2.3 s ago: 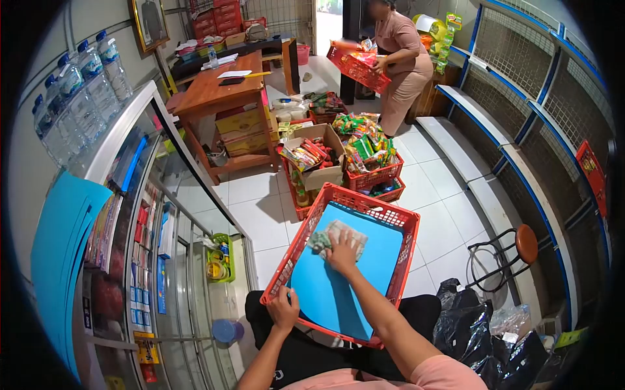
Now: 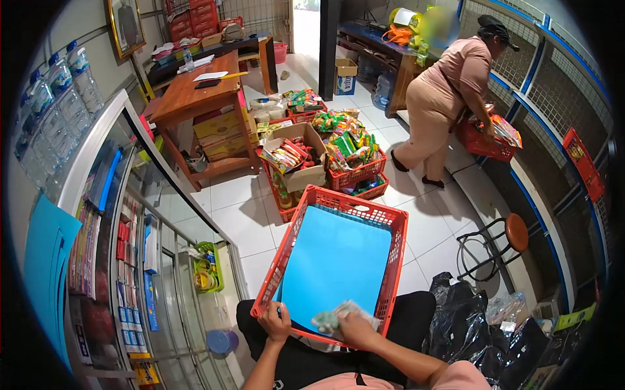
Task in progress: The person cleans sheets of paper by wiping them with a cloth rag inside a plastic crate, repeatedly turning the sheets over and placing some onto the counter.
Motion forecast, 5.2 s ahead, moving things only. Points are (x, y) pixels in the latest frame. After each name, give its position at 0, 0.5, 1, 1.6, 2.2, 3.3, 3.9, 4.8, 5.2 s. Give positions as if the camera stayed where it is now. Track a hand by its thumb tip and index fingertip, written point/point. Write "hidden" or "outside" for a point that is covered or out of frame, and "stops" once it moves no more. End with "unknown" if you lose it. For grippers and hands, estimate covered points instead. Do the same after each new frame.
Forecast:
green and white cloth rag: (342, 319) (327, 260) (291, 291) (309, 265) (358, 233) (340, 295) (359, 258) (334, 249) (328, 275)
blue paper sheet: (336, 268) (336, 268) (336, 268) (336, 268) (336, 268) (336, 268) (336, 275) (327, 252) (326, 284)
red plastic crate: (334, 265) (335, 271) (336, 270) (336, 269) (339, 270) (345, 273) stops
left hand: (282, 306)/(281, 308) (283, 304)/(281, 306) (283, 302)/(279, 304) (282, 303)/(277, 289) (284, 321)/(292, 309) (288, 312)/(292, 306) (295, 312)/(302, 310) (255, 295)/(255, 285) (264, 303)/(261, 296)
right hand: (338, 327)/(341, 311) (326, 273)/(324, 258) (292, 304)/(289, 287) (300, 280)/(301, 262) (347, 240)/(354, 226) (339, 311)/(338, 286) (366, 266)/(364, 252) (349, 269)/(343, 242) (321, 290)/(320, 267)

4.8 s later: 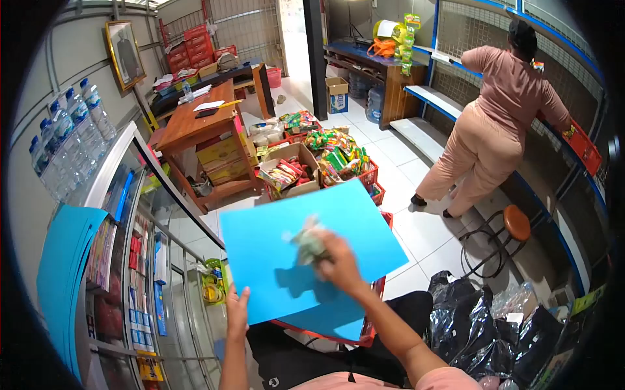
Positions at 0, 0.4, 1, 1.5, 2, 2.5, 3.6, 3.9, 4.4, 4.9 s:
green and white cloth rag: (310, 244) (320, 277) (292, 288) (353, 252) (285, 308) (262, 268) (347, 261) (332, 308) (314, 296) (329, 244)
blue paper sheet: (308, 250) (314, 281) (314, 278) (302, 278) (304, 274) (303, 274) (299, 275) (302, 275) (301, 274) (295, 274)
left hand: (247, 289)/(248, 282) (259, 301)/(256, 296) (258, 299)/(259, 296) (255, 304)/(254, 296) (249, 302)/(251, 296) (260, 304)/(257, 298) stops
right hand: (326, 263)/(316, 237) (314, 292)/(313, 270) (287, 303)/(286, 282) (338, 264)/(346, 246) (287, 323)/(277, 306) (255, 282)/(249, 265) (338, 274)/(343, 255) (330, 318)/(329, 296) (306, 310)/(308, 289) (322, 256)/(325, 238)

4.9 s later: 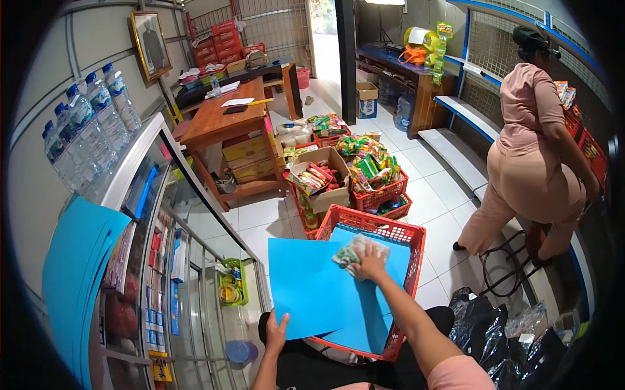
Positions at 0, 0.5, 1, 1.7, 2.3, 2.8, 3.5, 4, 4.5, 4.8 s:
green and white cloth rag: (359, 254) (357, 308) (313, 282) (334, 262) (378, 285) (318, 283) (343, 258) (375, 290) (340, 310) (354, 295)
blue paper sheet: (329, 287) (333, 286) (333, 282) (332, 286) (327, 284) (329, 284) (331, 284) (328, 284) (333, 283) (324, 275)
left hand: (286, 317)/(284, 308) (286, 315)/(285, 307) (289, 316)/(288, 311) (286, 316)/(286, 310) (284, 318)/(281, 307) (285, 318)/(282, 305) (285, 318)/(282, 304) (285, 319)/(282, 305) (288, 301)/(288, 297) (285, 293)/(285, 295)
right hand: (351, 266)/(355, 249) (347, 322)/(350, 302) (309, 299)/(304, 280) (325, 272)/(327, 255) (367, 295)/(376, 276) (316, 297)/(312, 278) (337, 270)/(338, 251) (362, 301)/(372, 281) (338, 327)/(329, 305) (352, 313)/(348, 289)

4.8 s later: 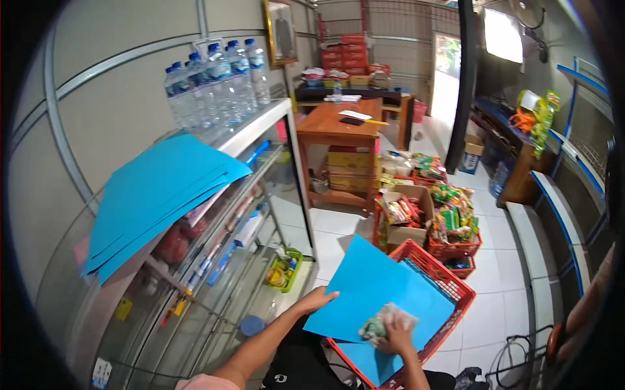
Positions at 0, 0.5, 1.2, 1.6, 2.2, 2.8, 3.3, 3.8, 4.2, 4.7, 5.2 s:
green and white cloth rag: (387, 326) (404, 322) (404, 323) (404, 323) (404, 323) (374, 335) (409, 295) (408, 295) (409, 303) (417, 289) (417, 290)
blue paper sheet: (373, 296) (295, 146) (67, 78) (152, 193) (168, 180) stops
left hand: (334, 294)/(331, 297) (251, 203)/(248, 198) (51, 209)/(45, 190) (119, 223)/(128, 191) (156, 235)/(151, 210) (349, 323)/(348, 312) (344, 323)/(341, 312) (343, 318)/(348, 307) stops
right hand: (376, 340)/(385, 318) (393, 333)/(405, 314) (393, 334)/(402, 317) unknown

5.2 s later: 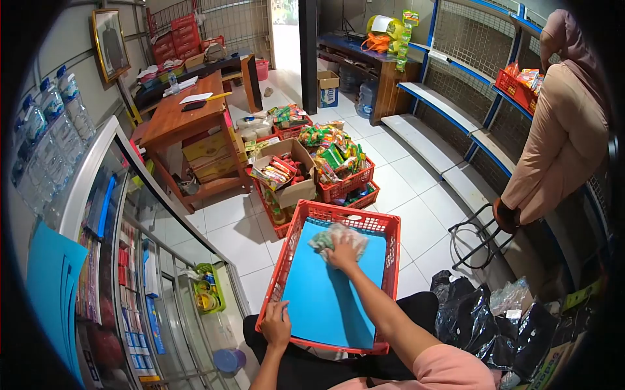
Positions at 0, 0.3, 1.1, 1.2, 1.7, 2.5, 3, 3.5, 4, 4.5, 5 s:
green and white cloth rag: (338, 242) (313, 244) (355, 260) (360, 262) (328, 294) (335, 318) (336, 303) (345, 295) (359, 268) (302, 276) (343, 241)
left hand: (285, 312)/(286, 304) (284, 312)/(284, 303) (283, 306)/(280, 297) (283, 305)/(280, 297) (283, 306)/(281, 297) (289, 305)/(278, 294) (315, 331)/(312, 317) (346, 329)/(347, 325) (272, 299)/(267, 289) (275, 299)/(262, 288) (274, 298)/(262, 291)
right hand: (326, 248)/(334, 234) (299, 258)/(303, 239) unknown

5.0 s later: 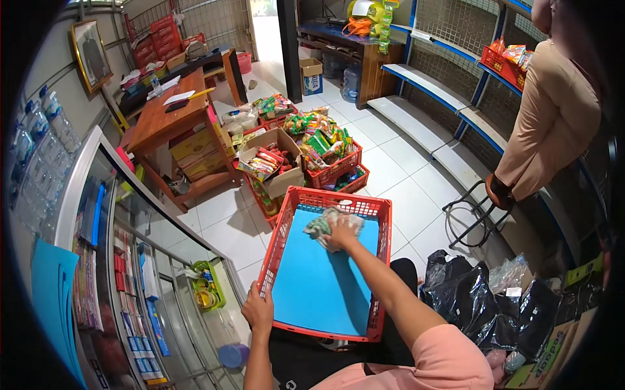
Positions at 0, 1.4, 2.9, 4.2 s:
green and white cloth rag: (333, 227) (316, 305) (345, 261) (346, 262)
left hand: (267, 289)/(255, 283) (253, 289)/(258, 283) (279, 299)/(268, 295) (277, 305)/(271, 299)
right hand: (323, 235)/(330, 217) (325, 323)/(308, 315) (344, 263)/(351, 253) (344, 264)/(351, 254)

